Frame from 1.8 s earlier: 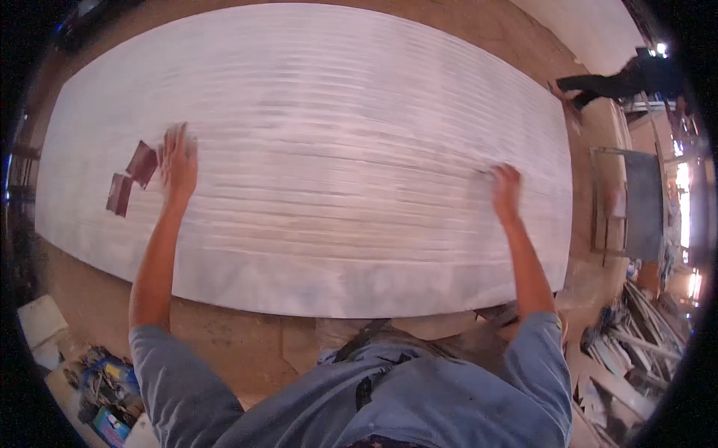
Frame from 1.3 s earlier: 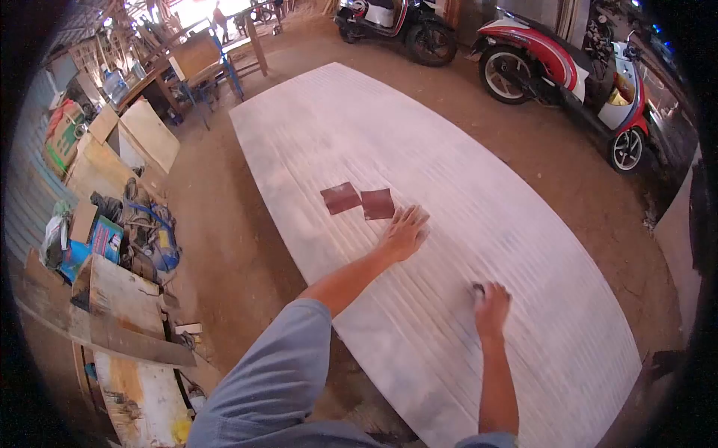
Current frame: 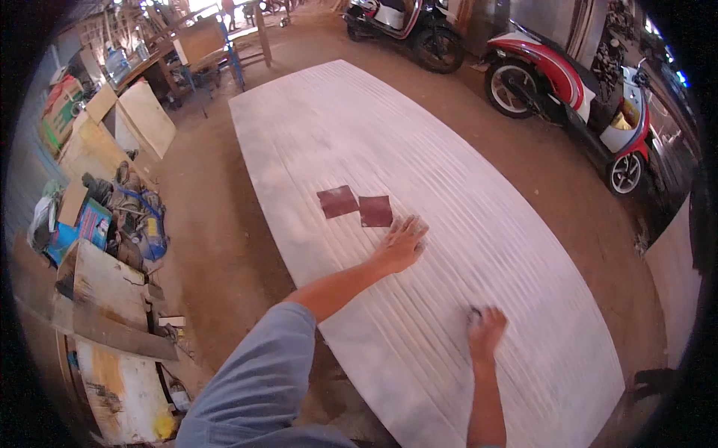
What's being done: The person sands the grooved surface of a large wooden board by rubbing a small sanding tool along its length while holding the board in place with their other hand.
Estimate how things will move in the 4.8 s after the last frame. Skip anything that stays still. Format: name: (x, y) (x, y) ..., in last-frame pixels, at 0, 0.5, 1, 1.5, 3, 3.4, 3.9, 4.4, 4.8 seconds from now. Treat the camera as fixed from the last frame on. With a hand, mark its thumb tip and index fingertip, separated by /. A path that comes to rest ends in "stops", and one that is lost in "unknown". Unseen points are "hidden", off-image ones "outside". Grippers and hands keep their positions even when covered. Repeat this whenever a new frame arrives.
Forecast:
small dark sanding tool: (477, 311) (526, 386) (469, 300) (485, 325) (485, 325) (481, 304) (419, 220) (543, 395) (468, 262)
left hand: (423, 244)/(424, 225) (420, 244)/(424, 226) (421, 243)/(425, 226) (423, 242)/(426, 225) (421, 237)/(427, 223) (405, 222)/(405, 208) stops
right hand: (475, 321)/(480, 310) (523, 393)/(527, 385) (471, 308)/(474, 297) (485, 335)/(488, 325) (483, 332)/(488, 319) (481, 314)/(486, 302) (420, 229)/(423, 220) (538, 401)/(545, 392) (472, 272)/(471, 265)

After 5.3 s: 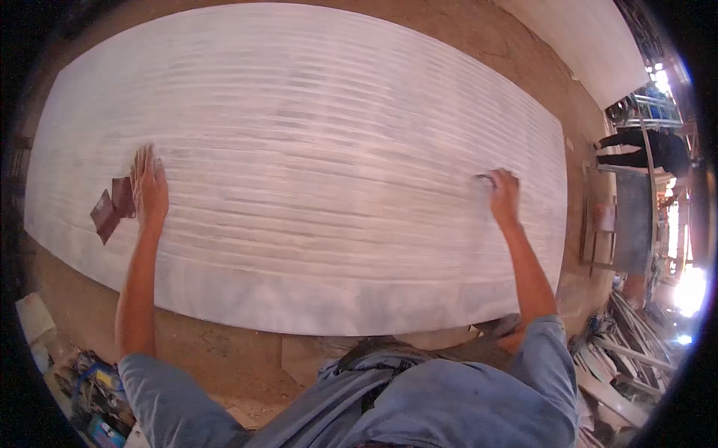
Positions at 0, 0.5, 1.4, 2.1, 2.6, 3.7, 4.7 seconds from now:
small dark sanding tool: (488, 178) (314, 128) (470, 169) (400, 148) (287, 119) (459, 155) (450, 145)
right hand: (491, 185)/(489, 172) (326, 132)/(322, 131) (477, 174)/(474, 161) (411, 155)/(405, 142) (301, 122)/(293, 116) (467, 162)/(462, 149) (455, 153)/(450, 138)

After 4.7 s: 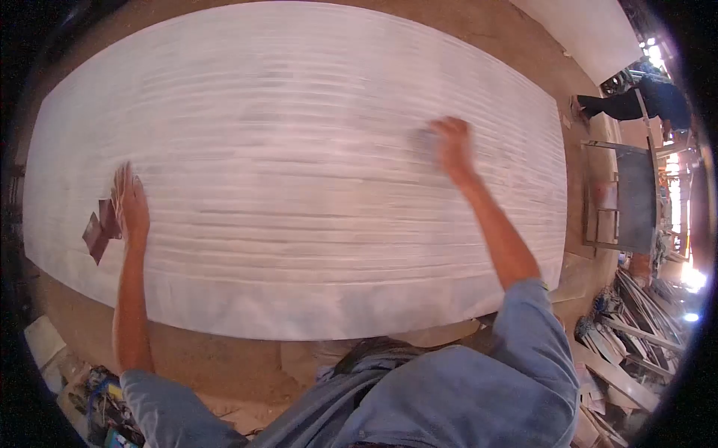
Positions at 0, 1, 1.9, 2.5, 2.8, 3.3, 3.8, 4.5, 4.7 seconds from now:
small dark sanding tool: (431, 132) (259, 97) (281, 98) (267, 87) (469, 122) (255, 85) (430, 100) (463, 110) (288, 77)
right hand: (437, 140)/(430, 124) (267, 102)/(265, 98) (289, 99)/(285, 97) (275, 90)/(272, 85) (475, 127)/(471, 114) (270, 86)/(265, 83) (439, 107)/(432, 93) (471, 117)/(466, 104) (300, 77)/(293, 73)

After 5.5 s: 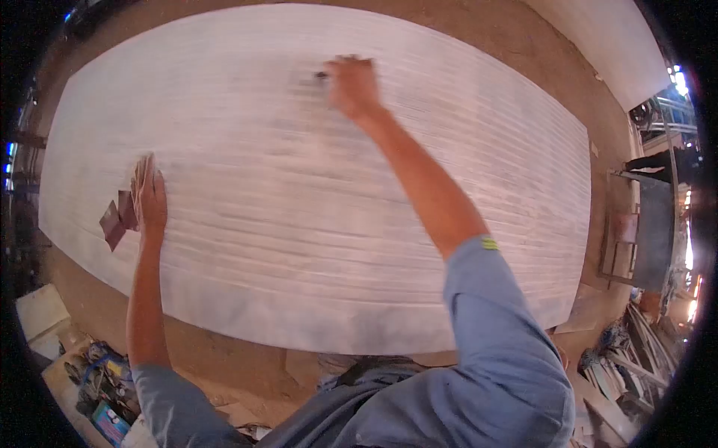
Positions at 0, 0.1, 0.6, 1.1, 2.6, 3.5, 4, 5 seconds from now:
small dark sanding tool: (324, 75) (319, 77) (444, 105) (537, 147) (519, 129) (486, 105) (488, 104) (510, 107)
left hand: (156, 174)/(148, 154) (156, 174)/(149, 155) (156, 176)/(148, 156) (157, 174)/(150, 155) (176, 165)/(167, 145) (251, 136)/(241, 109) (251, 135)/(243, 109) (251, 133)/(247, 107)
right hand: (333, 79)/(329, 74) (341, 81)/(336, 76) (454, 111)/(443, 96) (541, 158)/(537, 141) (524, 135)/(519, 123) (496, 113)/(490, 97) (496, 109)/(489, 96) (518, 115)/(515, 101)

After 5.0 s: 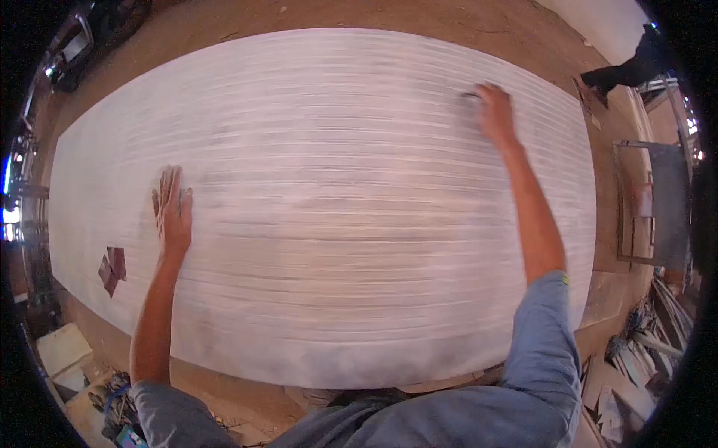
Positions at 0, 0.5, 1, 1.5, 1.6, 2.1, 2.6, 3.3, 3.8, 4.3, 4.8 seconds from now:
small dark sanding tool: (471, 95) (482, 97) (226, 89) (427, 87) (307, 82) (471, 96) (270, 73) (211, 85) (461, 85) (369, 73) (271, 68)
right hand: (482, 103)/(475, 87) (489, 101)/(480, 88) (246, 85)/(238, 81) (436, 93)/(427, 78) (315, 84)/(301, 73) (481, 105)/(472, 87) (284, 73)/(272, 67) (215, 87)/(214, 81) (469, 93)/(463, 77) (379, 77)/(369, 64) (279, 68)/(271, 62)

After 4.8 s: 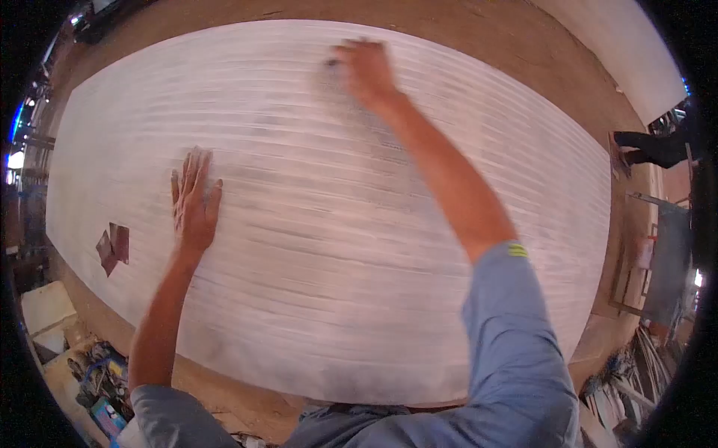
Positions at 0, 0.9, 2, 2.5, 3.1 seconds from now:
small dark sanding tool: (335, 63) (362, 64) (539, 121) (354, 49) (247, 41)
right hand: (344, 66)/(336, 56) (377, 71)/(362, 56) (536, 124)/(532, 109) (362, 51)/(352, 42) (266, 38)/(261, 35)

